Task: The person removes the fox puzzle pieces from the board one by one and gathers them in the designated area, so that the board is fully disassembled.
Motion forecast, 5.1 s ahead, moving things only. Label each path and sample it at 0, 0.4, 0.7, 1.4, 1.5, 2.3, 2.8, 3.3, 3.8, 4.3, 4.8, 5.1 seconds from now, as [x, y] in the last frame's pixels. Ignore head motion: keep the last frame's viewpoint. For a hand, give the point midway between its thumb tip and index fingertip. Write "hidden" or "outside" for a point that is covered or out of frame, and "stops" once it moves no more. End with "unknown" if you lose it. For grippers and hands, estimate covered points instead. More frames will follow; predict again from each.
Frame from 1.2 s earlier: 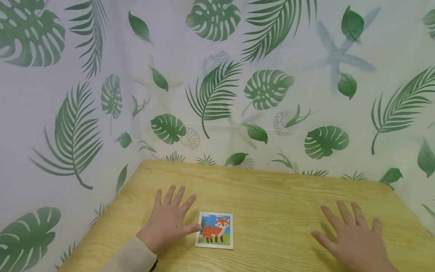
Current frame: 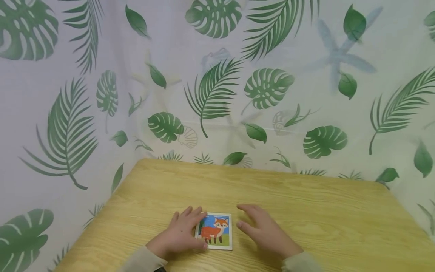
fox-face corner puzzle piece: [224, 221] [224, 221] [224, 221] [224, 221] [224, 221] [230, 223] [230, 222] [230, 222] [229, 221] [248, 222] [277, 220] [294, 218]
left hand: [216, 220] [220, 224] [219, 226] stops
right hand: [241, 206] [235, 213] [235, 217] [236, 218] [235, 218] [233, 216] [233, 215] [234, 214] [238, 210] [253, 211] [277, 210] [293, 207]

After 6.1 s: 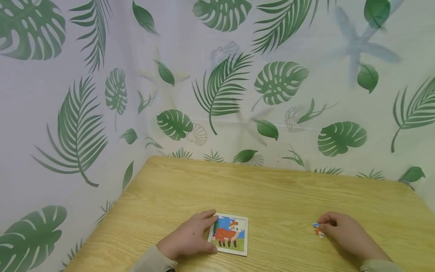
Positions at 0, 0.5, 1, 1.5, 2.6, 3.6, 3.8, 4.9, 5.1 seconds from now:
right hand: [314, 216] [316, 218] [315, 217] [307, 211] [257, 212] [238, 218] stops

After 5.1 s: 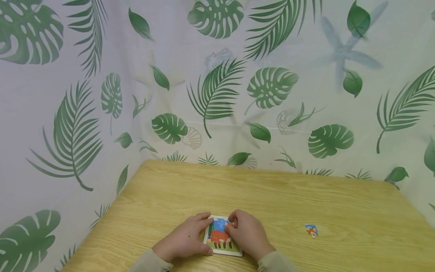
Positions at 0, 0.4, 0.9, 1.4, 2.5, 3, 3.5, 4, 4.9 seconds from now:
blue puzzle piece with orange fox ear: [224, 224] [225, 223] [225, 223] [224, 222] [233, 220] [238, 220] [252, 219] [270, 217] [290, 221]
right hand: [233, 217] [233, 217] [233, 216] [234, 213] [243, 210] [247, 210] [261, 210] [275, 209] [294, 212]

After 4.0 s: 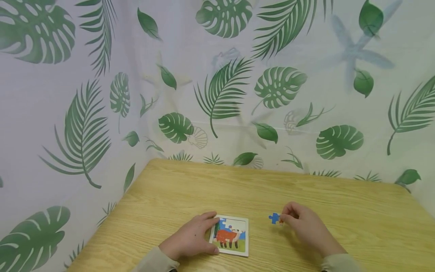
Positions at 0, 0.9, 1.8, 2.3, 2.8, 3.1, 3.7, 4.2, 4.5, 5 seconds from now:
blue puzzle piece with orange fox ear: [277, 218] [297, 223] [295, 227] stops
right hand: [282, 210] [301, 214] [298, 217] [298, 217] [297, 216] [296, 212] [285, 211] [271, 208] [262, 209] [253, 208]

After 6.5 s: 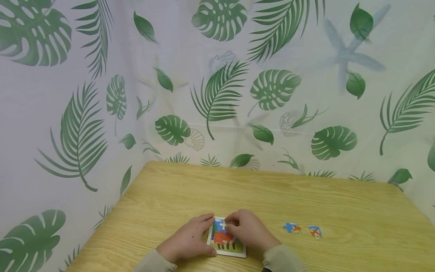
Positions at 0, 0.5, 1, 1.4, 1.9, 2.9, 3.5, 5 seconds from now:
sky and treetop corner puzzle piece: [218, 224] [218, 224] [218, 224] [218, 224] [218, 224] [218, 223] [218, 223] [227, 214]
right hand: [230, 218] [229, 219] [229, 219] [227, 217] [227, 217] [227, 216] [227, 216] [237, 204]

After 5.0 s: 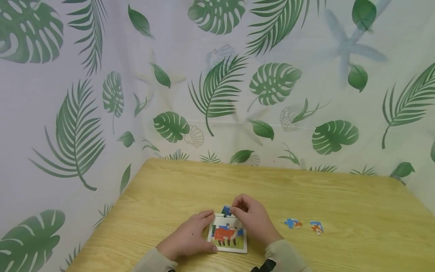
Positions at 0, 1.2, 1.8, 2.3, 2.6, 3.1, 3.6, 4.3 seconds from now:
sky and treetop corner puzzle piece: [228, 211] [264, 213] [273, 217] [271, 219] [271, 219] [272, 219] [271, 219] hidden
right hand: [237, 201] [269, 203] [275, 206] [273, 208] [273, 209] [274, 207] [272, 201] [263, 205]

